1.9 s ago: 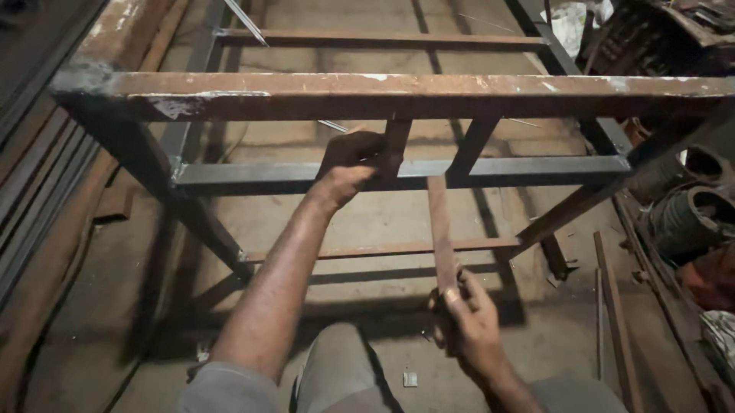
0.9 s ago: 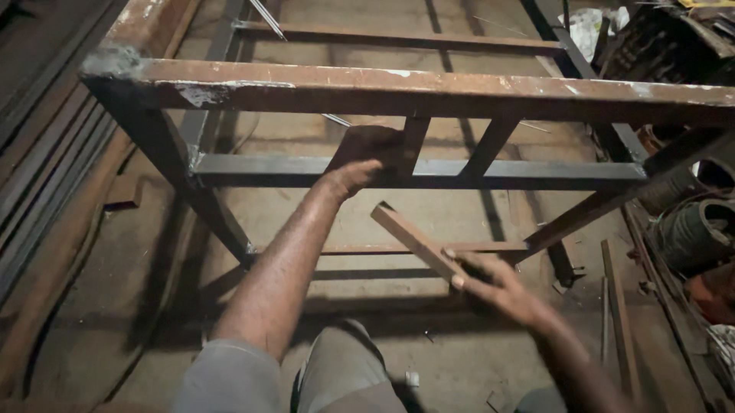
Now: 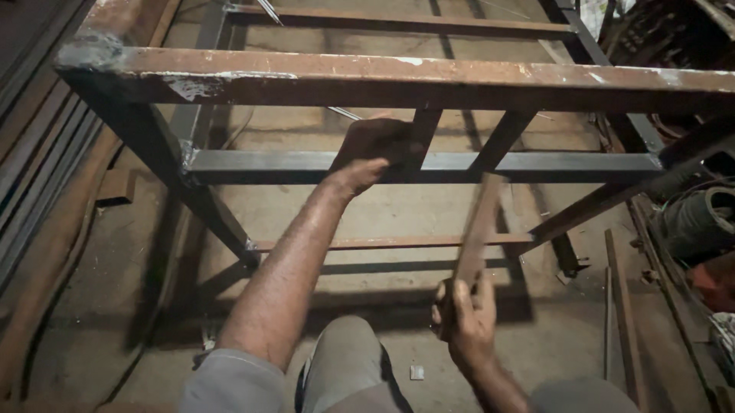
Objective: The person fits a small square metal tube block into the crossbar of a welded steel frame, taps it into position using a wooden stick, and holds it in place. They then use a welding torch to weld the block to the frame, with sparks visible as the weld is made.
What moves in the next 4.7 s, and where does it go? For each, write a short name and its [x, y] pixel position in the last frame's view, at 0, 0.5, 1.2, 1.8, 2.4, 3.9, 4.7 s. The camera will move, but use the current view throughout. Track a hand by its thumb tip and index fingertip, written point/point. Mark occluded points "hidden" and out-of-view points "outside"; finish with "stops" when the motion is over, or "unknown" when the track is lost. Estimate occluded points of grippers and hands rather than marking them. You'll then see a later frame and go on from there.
long rusty bar with a nut: [471, 252] [459, 253] [412, 248] [409, 245] [437, 256] [469, 230] [449, 303]
right hand: [456, 287]/[451, 282] [447, 287]/[438, 281] [387, 269]/[381, 266] [374, 265]/[370, 258] [458, 272]/[453, 252] [493, 231]/[495, 210] [463, 320]/[462, 304]

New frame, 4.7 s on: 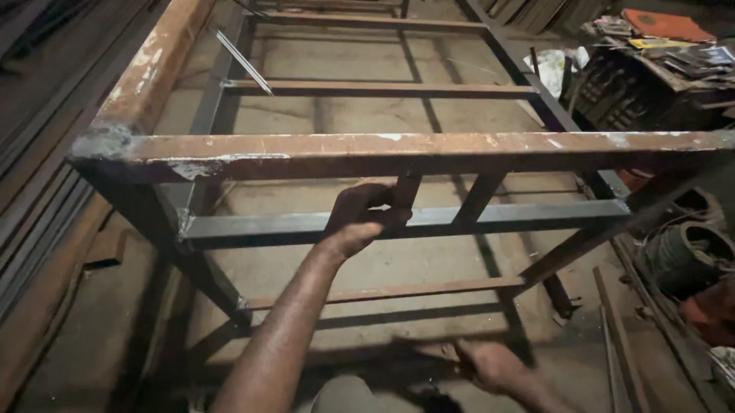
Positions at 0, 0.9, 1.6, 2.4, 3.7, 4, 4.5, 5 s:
long rusty bar with a nut: [448, 352] outside stops
short square metal tube block: [479, 198] [479, 198] [479, 198] [479, 198] [464, 187] [454, 276] [446, 387] [470, 384]
left hand: [403, 218]/[402, 194] [365, 180]/[369, 174] [380, 234]/[372, 227] [388, 215]/[387, 196] [409, 395]/[409, 378] outside/[288, 410] outside outside
right hand: [463, 370]/[461, 353] [431, 316]/[433, 297] [404, 233]/[401, 216] [387, 236]/[386, 220] [439, 214]/[444, 202] [445, 302]/[450, 287] [452, 387]/[451, 390] [476, 411]/[471, 388]

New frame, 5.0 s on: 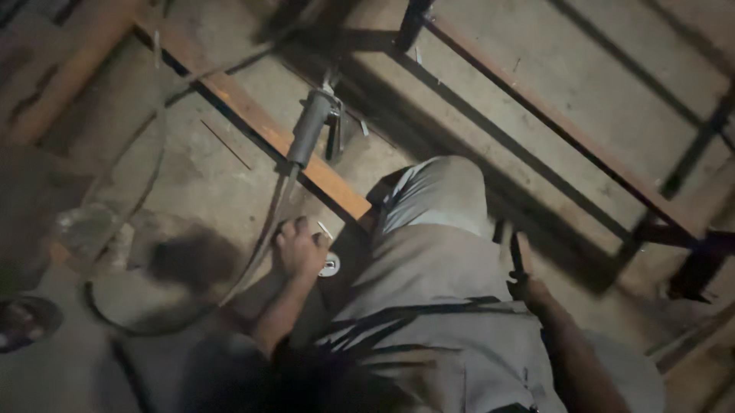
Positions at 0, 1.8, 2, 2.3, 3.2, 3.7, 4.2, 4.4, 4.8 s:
short square metal tube block: [520, 259] [522, 243] stops
small white tape measure: [328, 265] hidden hidden [448, 176] [683, 7] [692, 18] [679, 12] [683, 16] [679, 34]
right hand: [497, 276]/[505, 262] [454, 226]/[448, 231] [453, 225]/[448, 227] [482, 193]/[476, 181] outside outside outside outside outside

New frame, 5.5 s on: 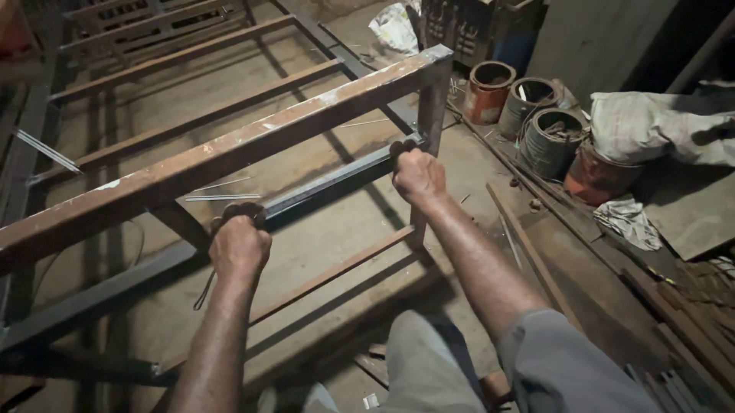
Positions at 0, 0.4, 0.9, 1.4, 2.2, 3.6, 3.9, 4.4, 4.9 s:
small white tape measure: [243, 239] [252, 240] [263, 232] [275, 227] [276, 231] stops
small white chalk piece: hidden hidden hidden [338, 266] [316, 206] stops
left hand: [257, 231]/[254, 229] [259, 228]/[263, 220] [272, 220]/[275, 211] [280, 214]/[285, 200] [281, 218]/[286, 205] stops
right hand: [402, 166]/[401, 163] [402, 163]/[399, 156] [419, 163]/[420, 150] [338, 276]/[329, 263] [324, 210]/[324, 205] [326, 215]/[327, 206] [323, 215]/[324, 207] [325, 215]/[327, 209] [324, 221]/[325, 215]

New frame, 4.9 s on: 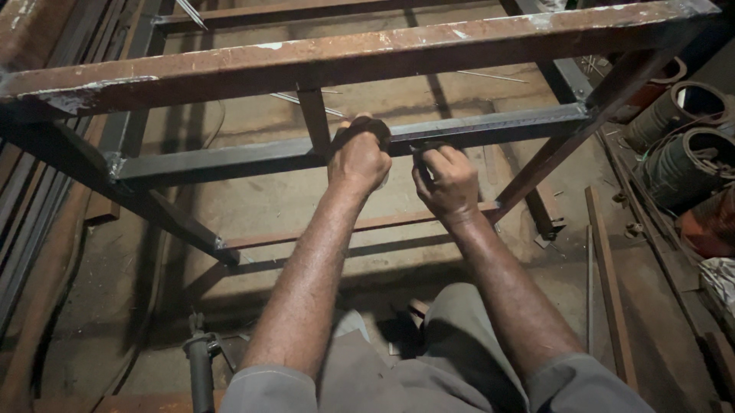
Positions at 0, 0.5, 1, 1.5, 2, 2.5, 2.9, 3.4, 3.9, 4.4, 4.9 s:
small white tape measure: [365, 163] [365, 163] [366, 163] [365, 162] [364, 163] [361, 174] [322, 149] [345, 138] [347, 113] [352, 114] [353, 110]
small white chalk piece: [413, 149] [413, 149] [414, 149] [413, 146] [412, 151] [450, 171] hidden hidden hidden hidden [411, 88]
left hand: [376, 149]/[387, 139] [376, 150]/[387, 139] [377, 149]/[388, 140] [376, 151]/[388, 140] [377, 148]/[387, 139] [365, 151]/[370, 143] [335, 119]/[335, 111] [357, 108]/[362, 96] [366, 84]/[373, 76] [372, 81]/[377, 74] [374, 83]/[377, 72]
right hand: [418, 165]/[423, 160] [418, 165]/[422, 160] [417, 162]/[424, 165] [418, 163]/[424, 164] [417, 163]/[423, 167] [448, 164]/[444, 156] [513, 97]/[509, 95] [538, 72]/[536, 69] [555, 66]/[553, 65] [555, 72]/[552, 73] [414, 100]/[421, 88]

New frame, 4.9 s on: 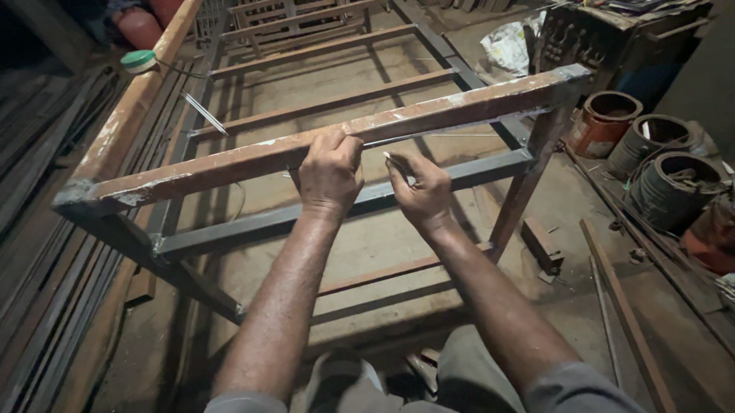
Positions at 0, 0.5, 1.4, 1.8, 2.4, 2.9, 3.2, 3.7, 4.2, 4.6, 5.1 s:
small white tape measure: [343, 178] [346, 178] [348, 178] [357, 213] [371, 409] outside [378, 412] [379, 410] outside outside outside
small white chalk piece: [387, 155] [388, 148] [391, 154] [394, 139] [393, 141] [396, 141] [396, 143] [400, 142] [399, 231] hidden hidden
left hand: [358, 155]/[359, 147] [360, 154]/[361, 147] [363, 153]/[364, 148] [369, 189]/[367, 185] [385, 382]/[386, 381] [389, 388]/[390, 386] [390, 387]/[391, 386] [391, 384]/[392, 383] [384, 388]/[386, 387] [385, 411]/[386, 407] outside
right hand: [391, 164]/[395, 153] [390, 156]/[392, 147] [392, 162]/[393, 155] [401, 151]/[402, 140] [396, 150]/[397, 142] [400, 151]/[402, 141] [400, 154]/[402, 143] [402, 152]/[403, 143] [409, 242]/[401, 235] [470, 355]/[459, 341] [420, 396]/[414, 390]

